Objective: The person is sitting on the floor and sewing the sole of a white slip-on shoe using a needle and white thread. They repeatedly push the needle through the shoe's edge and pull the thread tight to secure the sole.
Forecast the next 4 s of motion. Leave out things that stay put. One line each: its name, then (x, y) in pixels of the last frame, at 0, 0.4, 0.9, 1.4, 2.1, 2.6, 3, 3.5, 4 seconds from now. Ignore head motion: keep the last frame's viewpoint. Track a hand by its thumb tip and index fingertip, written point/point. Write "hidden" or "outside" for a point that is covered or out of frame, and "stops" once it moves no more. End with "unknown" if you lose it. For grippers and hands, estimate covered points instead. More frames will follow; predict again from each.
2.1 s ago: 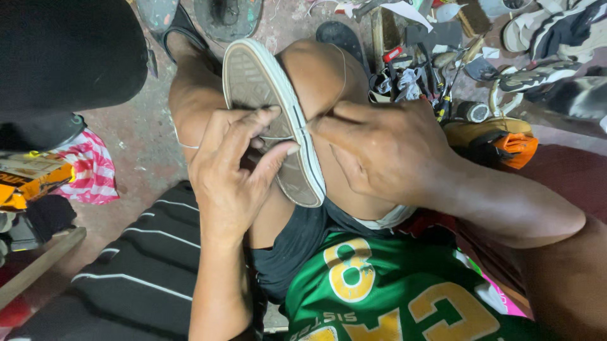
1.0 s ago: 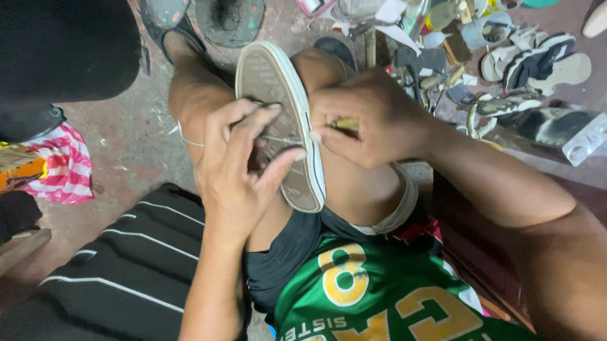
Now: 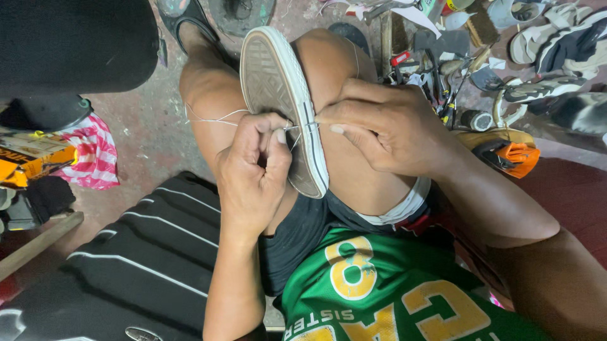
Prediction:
white slip-on shoe with brown sole: (285, 111) (285, 111) (284, 114) (286, 97) (281, 104) (283, 104) (285, 107) (290, 112) (282, 115)
sewing awl with yellowish handle: (328, 122) (324, 126) (340, 119) (396, 122) (345, 123) (328, 120) (334, 124) (343, 129) (345, 130)
white thread: (293, 138) (296, 140) (287, 133) (332, 121) (299, 124) (292, 122) (323, 141) (313, 127) (301, 124)
left hand: (280, 134)/(279, 126) (283, 136)/(264, 120) (312, 141)/(276, 120) (334, 142)/(304, 112) (265, 126)/(250, 86) (329, 142)/(278, 68) (334, 152)/(275, 72) (298, 140)/(286, 96) (281, 120)/(272, 114)
right hand: (338, 129)/(322, 116) (321, 137)/(333, 122) (322, 134)/(369, 119) (363, 133)/(413, 122) (325, 136)/(339, 128) (314, 120)/(321, 111) unknown

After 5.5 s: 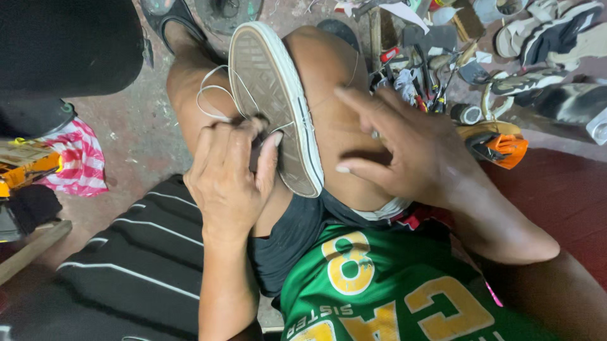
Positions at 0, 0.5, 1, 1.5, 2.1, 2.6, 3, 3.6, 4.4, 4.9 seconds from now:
white slip-on shoe with brown sole: (278, 109) (279, 110) (279, 111) (280, 109) (284, 107) (282, 102) (281, 110) (282, 105) (278, 117) (279, 123)
sewing awl with yellowish handle: (375, 134) (330, 116) (322, 123) (328, 117) (373, 96) (414, 76) (333, 127) (330, 122) (352, 111) (346, 110)
white thread: (283, 127) (276, 132) (283, 129) (273, 127) (304, 126) (279, 128) stops
left hand: (279, 133)/(259, 121) (249, 128)/(244, 138) (275, 130)/(246, 162) (249, 137)/(243, 138) (293, 133)/(253, 127) (122, 107)/(108, 121) (292, 143)/(267, 105) (299, 135)/(267, 83) (301, 145)/(273, 90) (302, 150)/(276, 95)
right hand: (337, 172)/(341, 81) (292, 158)/(303, 76) (288, 155)/(293, 80) (304, 146)/(323, 116) (333, 93)/(344, 115) (433, 37)/(400, 58) (337, 133)/(317, 116) (341, 131)/(313, 111) (331, 120)/(316, 111) (316, 128)/(325, 122)

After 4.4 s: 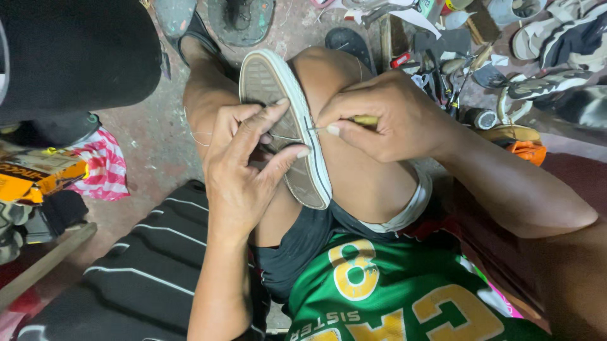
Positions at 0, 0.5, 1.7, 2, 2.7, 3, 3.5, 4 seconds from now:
sewing awl with yellowish handle: (358, 120) (353, 119) (329, 134) (323, 129) (321, 130) (331, 126) (372, 125) (362, 112)
white thread: (285, 138) (285, 138) (290, 149) (288, 136) (297, 141) (287, 141) (323, 130) (322, 124)
left hand: (309, 155)/(280, 103) (309, 160)/(283, 108) (273, 144)/(279, 138) (280, 140)/(277, 138) (281, 146)/(269, 131) (310, 147)/(276, 132) (323, 152)/(301, 128) (314, 144)/(306, 135)
right hand: (338, 129)/(323, 122) (323, 138)/(333, 132) (334, 138)/(319, 128) (330, 135)/(321, 128) (312, 146)/(338, 131) (318, 142)/(363, 127) (349, 142)/(397, 127) (341, 126)/(386, 116)

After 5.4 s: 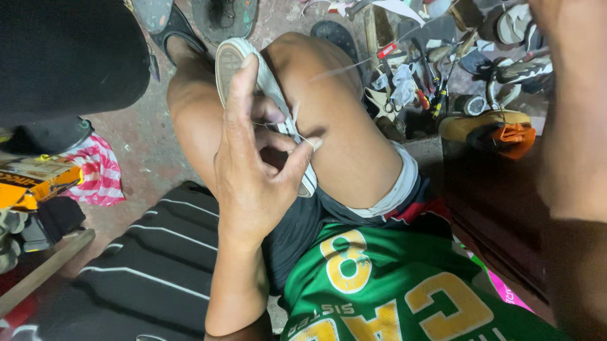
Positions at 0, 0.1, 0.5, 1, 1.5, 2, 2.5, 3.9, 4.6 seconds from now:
white thread: (302, 134) (314, 114) (298, 130) (282, 127) (281, 128) (272, 140) (240, 139) (266, 137) (296, 134)
left hand: (310, 144)/(243, 70) (309, 143)/(239, 70) (278, 146)/(242, 94) (256, 136)/(244, 133) (260, 135)/(247, 126) (248, 159)/(243, 163) (212, 145)/(196, 176) (222, 137)/(228, 152) (283, 143)/(247, 150)

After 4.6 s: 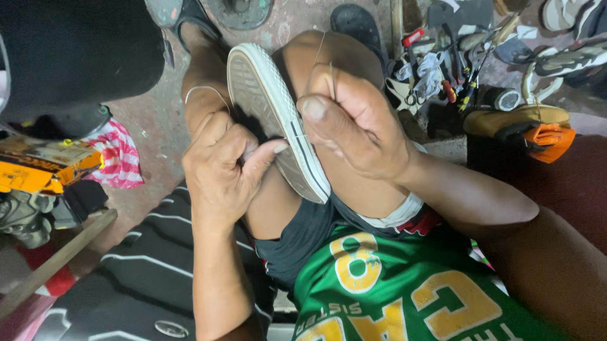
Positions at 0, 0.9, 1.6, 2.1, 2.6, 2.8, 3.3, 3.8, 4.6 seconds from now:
white slip-on shoe with brown sole: (278, 123) (282, 132) (287, 138) (289, 134) (291, 135) (290, 136) (289, 138) (287, 138) (280, 138)
sewing awl with yellowish handle: hidden (382, 77) (358, 144) (347, 151) (329, 143) (325, 144) (323, 137) (335, 134) (349, 130)
white thread: (298, 136) (312, 121) (312, 121) (293, 146) (293, 146) (292, 148) (290, 149) (288, 149) (276, 154)
left hand: (285, 144)/(248, 150) (312, 161)/(238, 84) (197, 156)/(180, 157) (308, 164)/(273, 135) (306, 160)/(274, 135) (305, 160)/(273, 136) (308, 157)/(276, 134) (307, 155)/(273, 134) (289, 170)/(244, 146)
right hand: (316, 103)/(326, 126) (387, 95)/(363, 84) (343, 143)/(324, 128) (342, 151)/(318, 135) (343, 160)/(321, 136) (345, 169)/(320, 139) (347, 155)/(319, 136) (336, 137)/(321, 132) (330, 139)/(319, 136)

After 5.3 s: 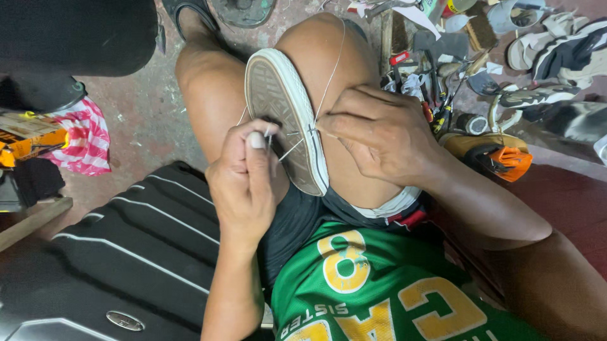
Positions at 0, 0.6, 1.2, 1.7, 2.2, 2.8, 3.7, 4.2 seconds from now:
white slip-on shoe with brown sole: (286, 121) (286, 121) (286, 121) (288, 118) (296, 110) (299, 113) (297, 120) (302, 116)
sewing awl with yellowish handle: (327, 129) (324, 128) (332, 126) (409, 107) (401, 124) (339, 117) (349, 139) (354, 149)
white thread: (290, 149) (298, 144) (304, 137) (341, 117) (355, 121) (327, 110) (352, 116) (330, 147)
left hand: (257, 137)/(269, 132) (287, 144)/(282, 133) (294, 143)/(282, 126) (323, 139)/(278, 112) (344, 131)/(340, 117) (297, 128)/(289, 121) (348, 157)/(300, 83) (343, 154)/(293, 81)
right hand: (336, 134)/(322, 125) (335, 135)/(325, 122) (320, 143)/(356, 128) (371, 110)/(411, 109) (368, 126)/(412, 119) (331, 142)/(329, 99) unknown

